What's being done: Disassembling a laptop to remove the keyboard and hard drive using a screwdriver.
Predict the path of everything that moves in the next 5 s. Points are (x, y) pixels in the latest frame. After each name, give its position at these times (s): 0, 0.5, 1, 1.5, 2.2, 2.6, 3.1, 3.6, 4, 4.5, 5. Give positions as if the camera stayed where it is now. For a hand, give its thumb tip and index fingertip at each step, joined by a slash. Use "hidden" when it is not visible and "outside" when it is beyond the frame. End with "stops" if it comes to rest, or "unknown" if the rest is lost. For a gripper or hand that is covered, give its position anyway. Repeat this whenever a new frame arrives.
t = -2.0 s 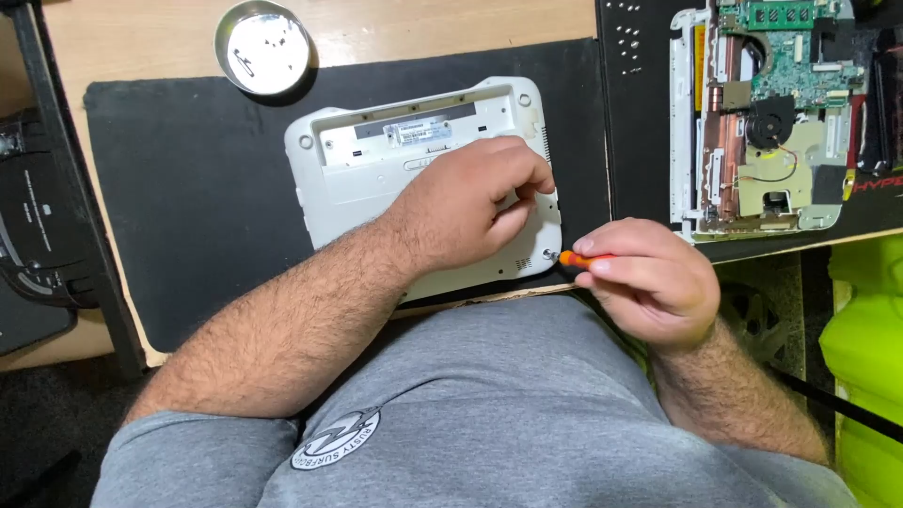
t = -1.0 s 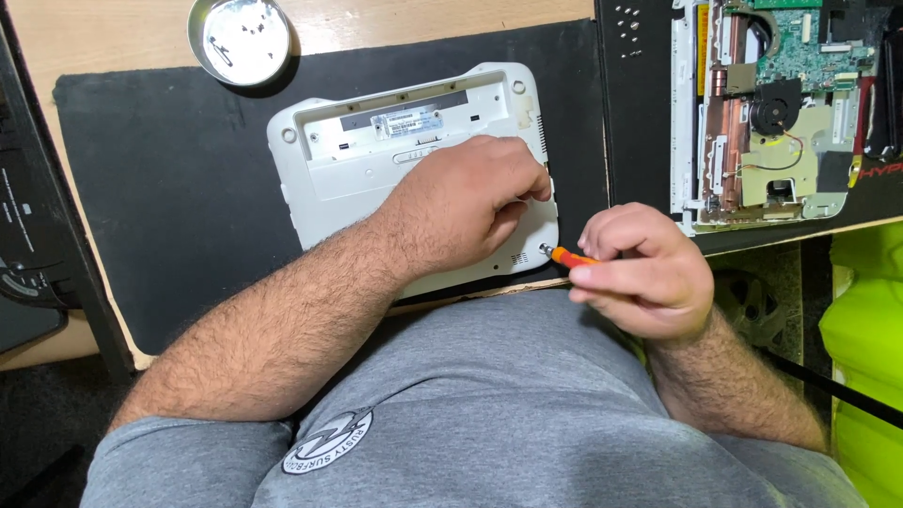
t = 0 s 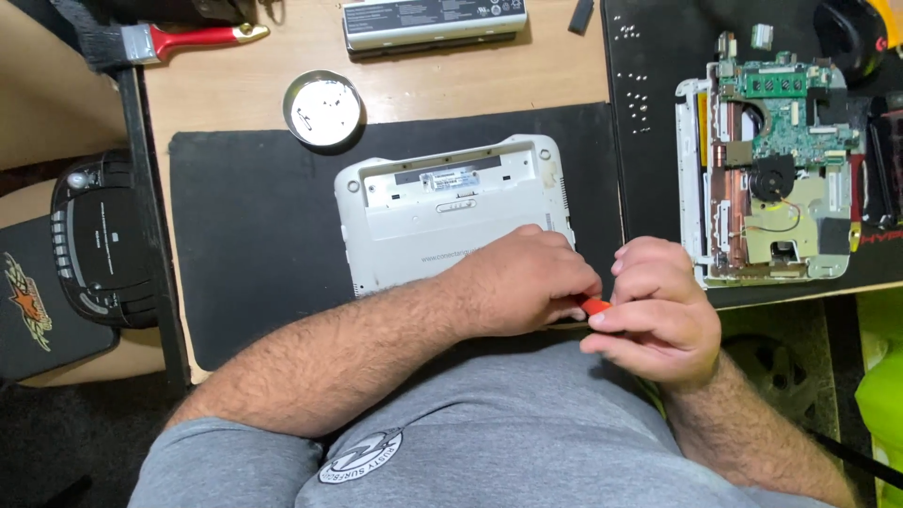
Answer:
orange and red screwdriver: (594, 305) (595, 307) (587, 306) (586, 313) (584, 294) (610, 292) (607, 275) (576, 260) (590, 271) (549, 314) (539, 314)
left hand: (584, 316)/(589, 299) (586, 318)/(585, 297) (584, 312)/(585, 299) (584, 317)/(581, 304) (573, 298)/(573, 266) (495, 256)/(493, 238) (516, 292)/(534, 255) (436, 190)/(438, 180) (310, 115)/(309, 113) (489, 276)/(504, 263) (503, 310)/(512, 295)
right hand: (581, 333)/(592, 319) (581, 339)/(596, 325) (577, 335)/(587, 317) (583, 337)/(588, 326) (597, 309)/(586, 296) (604, 304)/(600, 301) (619, 289)/(653, 284) (586, 276)/(616, 273) (593, 285)/(636, 264) (554, 330)/(563, 322) (541, 339)/(540, 321)

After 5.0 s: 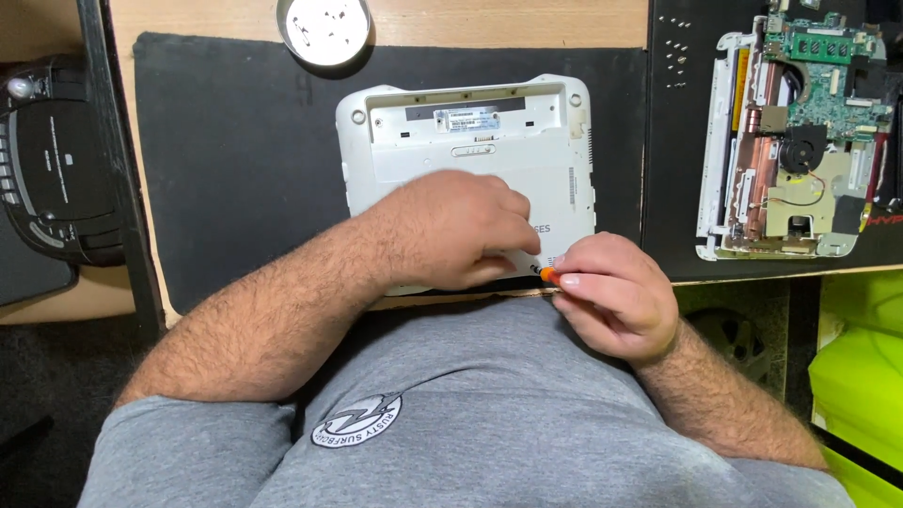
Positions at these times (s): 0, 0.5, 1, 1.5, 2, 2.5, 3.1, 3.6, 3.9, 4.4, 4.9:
orange and red screwdriver: (556, 277) (561, 280) (557, 281) (552, 286) (556, 283) (559, 285) (558, 284) (560, 286) (568, 304) (556, 290) (545, 276)
left hand: (515, 270)/(525, 255) (561, 290)/(558, 273) (557, 294)/(552, 284) (565, 298)/(553, 276) (555, 293)/(550, 274) (555, 297)/(551, 274) (568, 306)/(562, 281) (563, 301)/(553, 287) (550, 292)/(534, 288) (556, 293)/(539, 292) (544, 286)/(544, 261)
right hand: (555, 303)/(557, 284) (564, 298)/(565, 279) (569, 298)/(557, 288) (554, 321)/(547, 294) (547, 321)/(553, 297) (553, 324)/(556, 304) (567, 313)/(557, 299) (554, 312)/(555, 303) (583, 307)/(552, 305) (569, 311)/(550, 309) (547, 316)/(542, 293)

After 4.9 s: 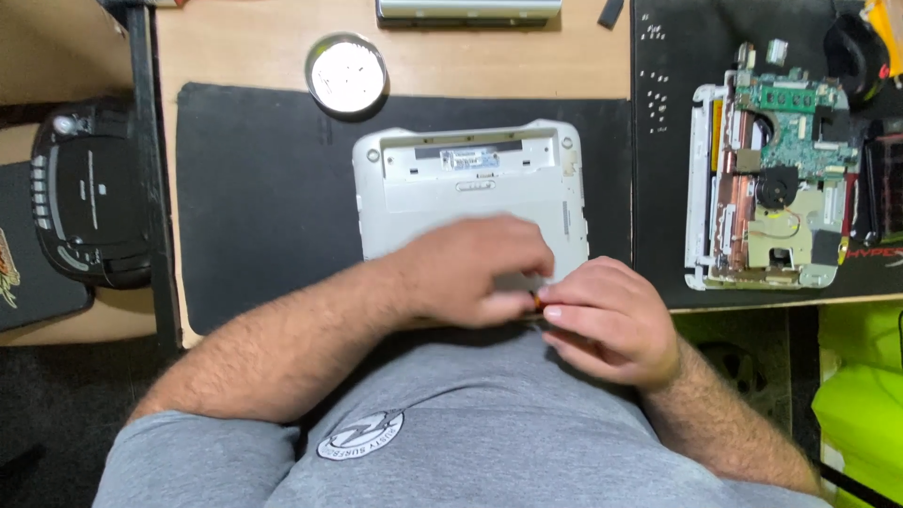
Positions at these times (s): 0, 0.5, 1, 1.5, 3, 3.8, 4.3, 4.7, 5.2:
orange and red screwdriver: (540, 298) (606, 302) (604, 283) (578, 275) hidden hidden (442, 340) (447, 338) (453, 336)
left hand: (540, 307)/(540, 284) (524, 290)/(539, 264) (508, 231)/(509, 230) (329, 85)/(330, 63) (428, 326)/(415, 295) (443, 319)/(423, 312) (445, 322)/(418, 320) (445, 321)/(428, 316) (452, 318)/(428, 313)
right hand: (543, 336)/(538, 313) (606, 323)/(627, 305) (608, 309)/(641, 296) (585, 296)/(614, 282) (421, 363)/(413, 334) (444, 335)/(430, 343) (440, 350)/(422, 350) (438, 355)/(430, 344) (447, 349)/(424, 345)

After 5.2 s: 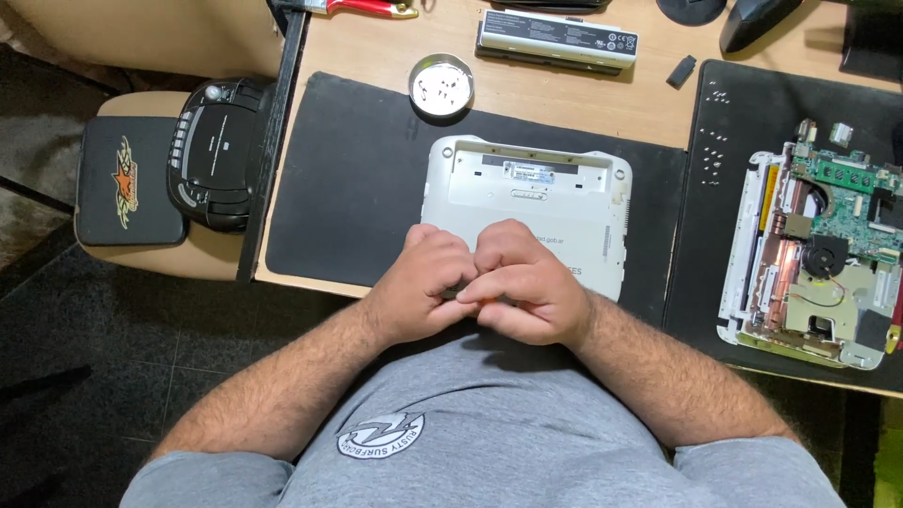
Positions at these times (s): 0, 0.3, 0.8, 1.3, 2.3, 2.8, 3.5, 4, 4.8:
orange and red screwdriver: (487, 301) (484, 302) (478, 304) (476, 304) (482, 305) (486, 306) (509, 276) (538, 237) (501, 265)
left hand: (486, 301)/(466, 294) (489, 297)/(462, 292) (496, 305)/(462, 295) (496, 307)/(468, 299) (498, 311)/(470, 301) (491, 303)/(474, 299) (484, 300)/(480, 269) (453, 195)/(451, 206) (425, 257)/(428, 235)
right hand: (479, 309)/(460, 304) (476, 306)/(457, 311) (468, 311)/(456, 303) (470, 314)/(452, 301) (481, 307)/(462, 306) (489, 300)/(465, 298) (512, 284)/(511, 269) (553, 240)/(564, 225) (498, 271)/(507, 247)

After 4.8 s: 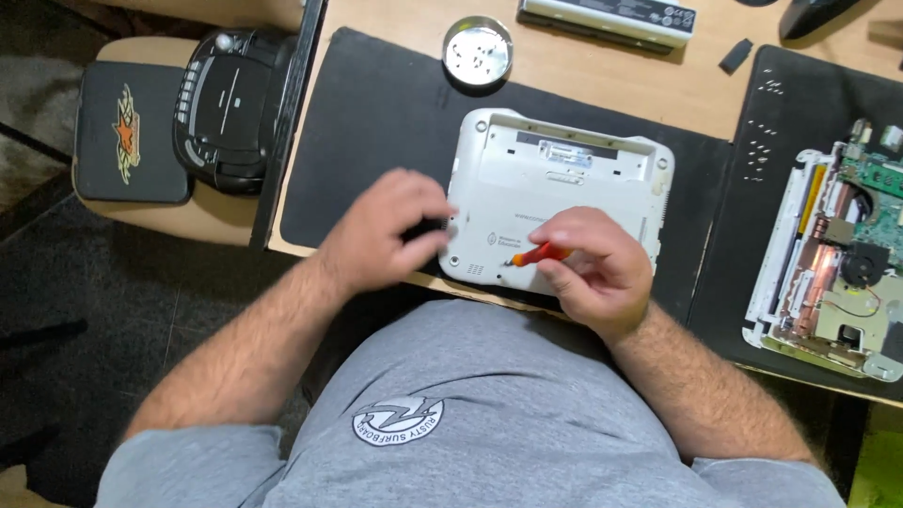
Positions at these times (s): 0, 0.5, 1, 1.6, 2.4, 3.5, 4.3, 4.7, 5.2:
orange and red screwdriver: (539, 254) (495, 261) (452, 268) (450, 269) (446, 270) (447, 266) (446, 266) (457, 264) (465, 262)
left hand: (452, 238)/(457, 215) (453, 272)/(453, 252) (456, 267)/(441, 261) (456, 290)/(458, 266) (463, 269)/(460, 272) (459, 265)/(461, 275) (453, 260)/(464, 277) (459, 262)/(466, 278) (482, 272)/(467, 264)
right hand: (535, 260)/(548, 235) (455, 274)/(448, 260) (430, 282)/(435, 257) (435, 291)/(429, 269) outside outside outside outside (496, 296)/(496, 231)

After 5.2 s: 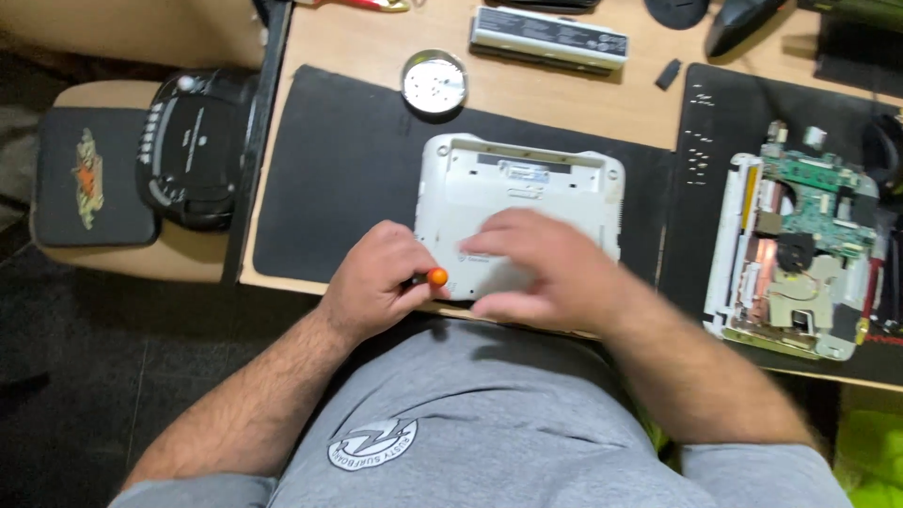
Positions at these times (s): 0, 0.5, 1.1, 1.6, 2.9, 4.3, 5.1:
left hand: (454, 287)/(439, 280) (421, 278)/(420, 280) (447, 278)/(432, 279) (443, 283)/(426, 279) (430, 286)/(416, 272) (422, 279)/(417, 278) (449, 290)/(419, 278)
right hand: (468, 308)/(463, 246) (432, 270)/(396, 281) (422, 292)/(398, 297) (416, 302)/(393, 299) (419, 294)/(391, 276) (429, 274)/(389, 277) (420, 294)/(399, 283)

